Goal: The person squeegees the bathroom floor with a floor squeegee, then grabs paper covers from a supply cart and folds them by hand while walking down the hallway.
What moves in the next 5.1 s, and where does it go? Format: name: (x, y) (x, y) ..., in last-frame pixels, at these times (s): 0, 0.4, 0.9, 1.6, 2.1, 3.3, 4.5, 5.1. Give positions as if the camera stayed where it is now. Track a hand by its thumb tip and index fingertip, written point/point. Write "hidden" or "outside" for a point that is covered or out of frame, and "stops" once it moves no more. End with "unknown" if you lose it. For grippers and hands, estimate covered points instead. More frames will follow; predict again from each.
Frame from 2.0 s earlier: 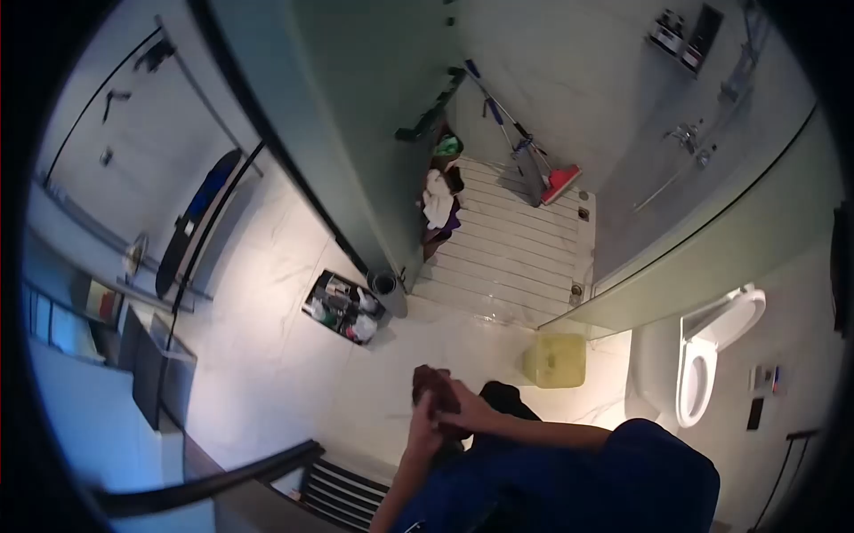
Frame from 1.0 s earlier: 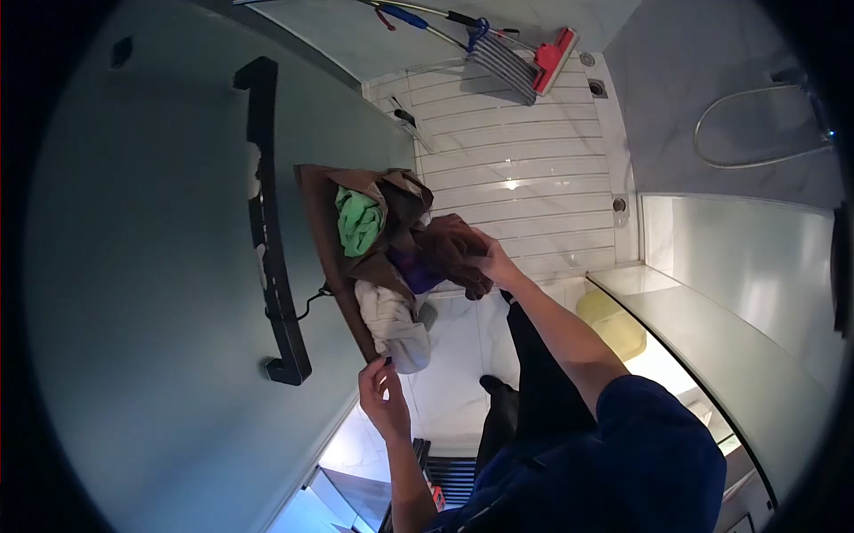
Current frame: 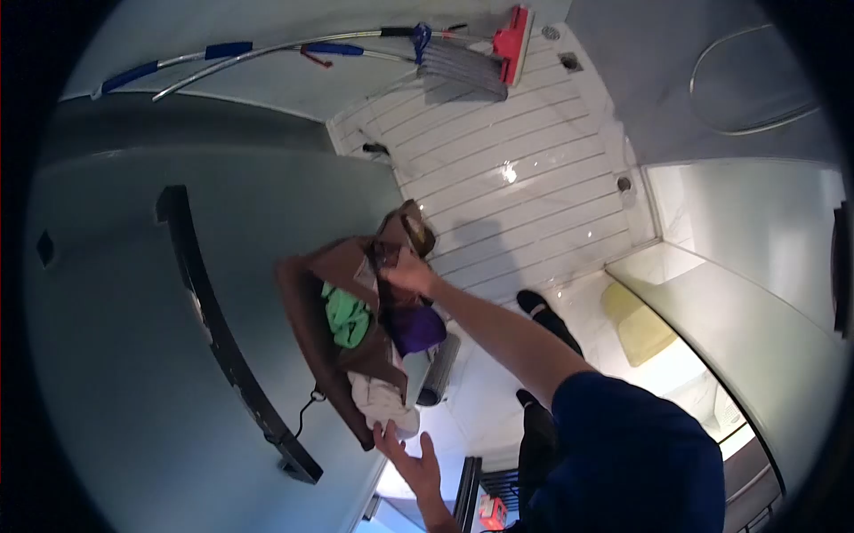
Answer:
dark brown cloth: (392, 256) (392, 268) (390, 271) (392, 279) (390, 267) stops
red floor squeegee with metal pole: (400, 32) (400, 32) (400, 32) (400, 32) (400, 32) (400, 32) (361, 31) (378, 69)
left hand: (424, 438)/(392, 424) (419, 434)/(388, 420) (429, 434)/(396, 419) (432, 435)/(395, 420) (430, 447)/(392, 430) (307, 504)/(307, 493) (256, 186)/(263, 193) (117, 53)/(146, 28)
right hand: (384, 271)/(391, 252) (395, 285)/(393, 243) (412, 297)/(395, 261) (416, 306)/(396, 268) (507, 343)/(503, 332) (577, 425)/(580, 427) (317, 50)/(320, 32) (382, 42)/(379, 39)

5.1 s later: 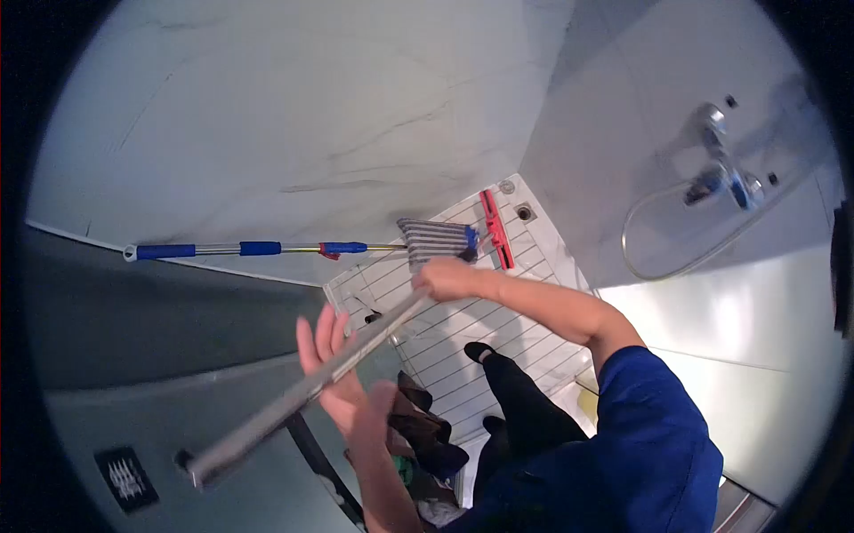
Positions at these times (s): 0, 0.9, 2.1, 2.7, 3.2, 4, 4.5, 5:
red floor squeegee with metal pole: (416, 298) (569, 458) (560, 411) (570, 423) (607, 482) (736, 507) (608, 295) (575, 297)
right hand: (430, 292)/(426, 287) (549, 386)/(563, 386) (619, 319)/(628, 323) (625, 332)/(632, 334) (652, 346)/(656, 351) (639, 423)/(623, 389) (628, 268)/(637, 279) (596, 250)/(596, 268)

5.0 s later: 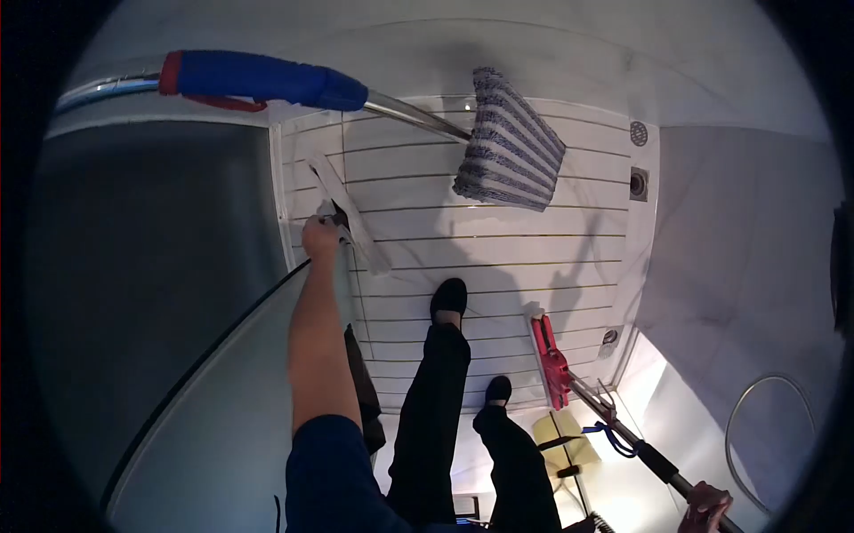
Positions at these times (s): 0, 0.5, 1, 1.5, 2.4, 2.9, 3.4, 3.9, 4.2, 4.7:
red floor squeegee with metal pole: (647, 456) (633, 522) outside outside outside outside hidden hidden hidden hidden
blue-handled flat mop: (300, 84) (300, 84) (300, 84) (300, 84) (300, 84) (300, 84) (300, 84) (300, 84) (269, 32) hidden
small black-handled window squeegee: (339, 219) (433, 330) (425, 486) (352, 516) (298, 451) (302, 440) stops
left hand: (334, 219)/(324, 219) (417, 406)/(405, 392) (414, 517)/(410, 510) outside (299, 483)/(301, 480) outside unknown
right hand: (729, 507)/(705, 511) outside outside outside outside unknown

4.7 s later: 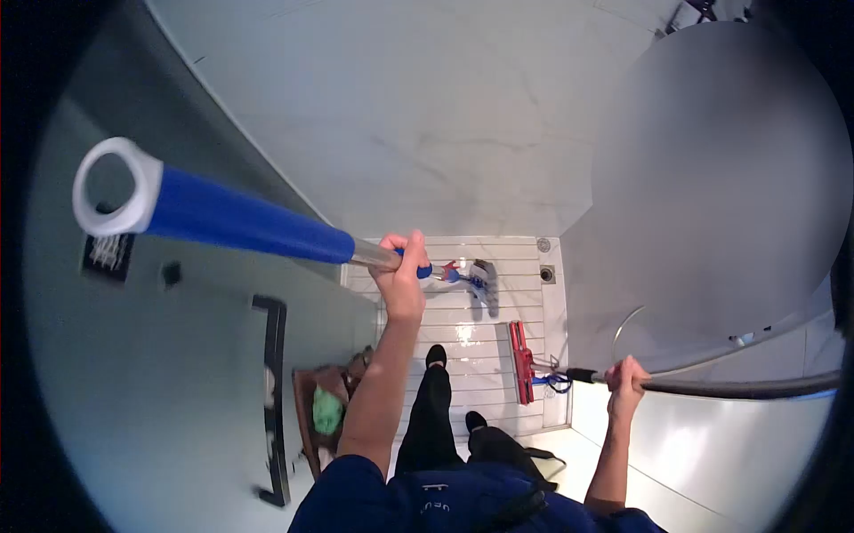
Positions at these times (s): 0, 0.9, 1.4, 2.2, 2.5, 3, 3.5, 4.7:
red floor squeegee with metal pole: (594, 377) (540, 514) outside outside outside outside outside (719, 522)
blue-handled flat mop: (394, 261) outside hidden outside outside outside hidden hidden
right hand: (629, 357)/(617, 376) (555, 502)/(556, 497) outside outside outside outside outside (695, 500)/(693, 503)

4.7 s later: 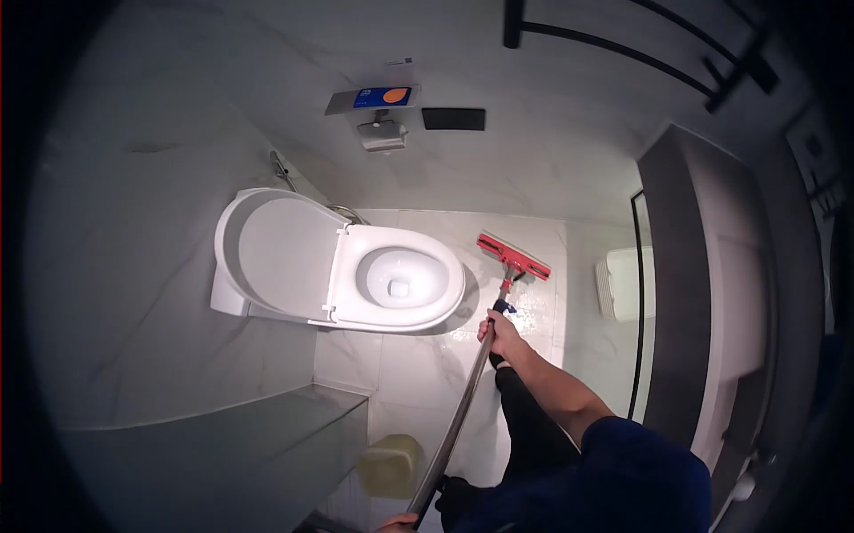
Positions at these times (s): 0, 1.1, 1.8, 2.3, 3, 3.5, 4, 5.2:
red floor squeegee with metal pole: (486, 349) (478, 317) (355, 187) (361, 179) (347, 170) (423, 185) hidden (528, 377)
left hand: outside (384, 470)/(402, 489) (256, 161)/(282, 195) (225, 102)/(287, 122) (238, 90)/(276, 110) (292, 66)/(359, 101) unknown
right hand: (489, 309)/(487, 318) (479, 320)/(480, 324) (375, 207)/(375, 210) (384, 224)/(386, 227) (364, 220)/(367, 222) (438, 238)/(439, 243) unknown

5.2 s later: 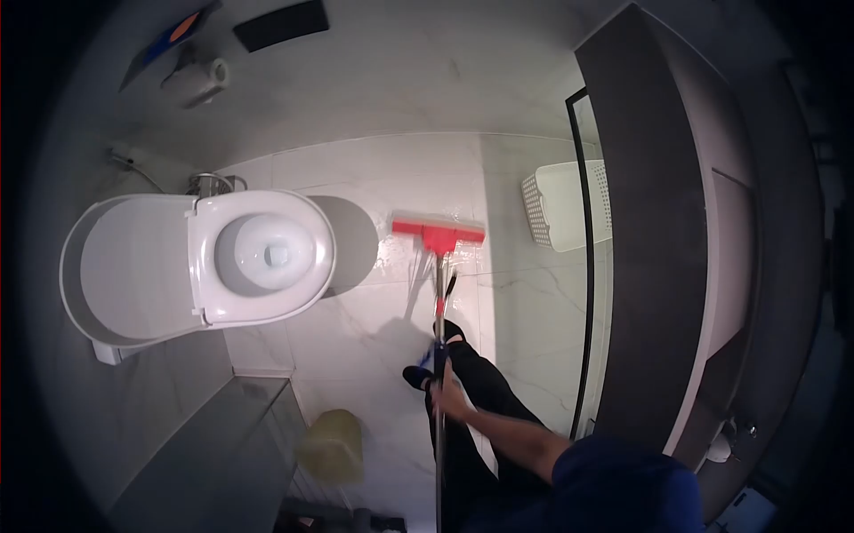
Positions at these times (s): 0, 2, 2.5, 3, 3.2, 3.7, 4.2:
red floor squeegee with metal pole: (440, 360) (387, 448) (316, 465) (233, 473) (199, 473) (185, 456) (297, 487)
left hand: (438, 496)/(442, 495) outside unknown
right hand: (435, 387)/(452, 358) (383, 438)/(390, 415) unknown

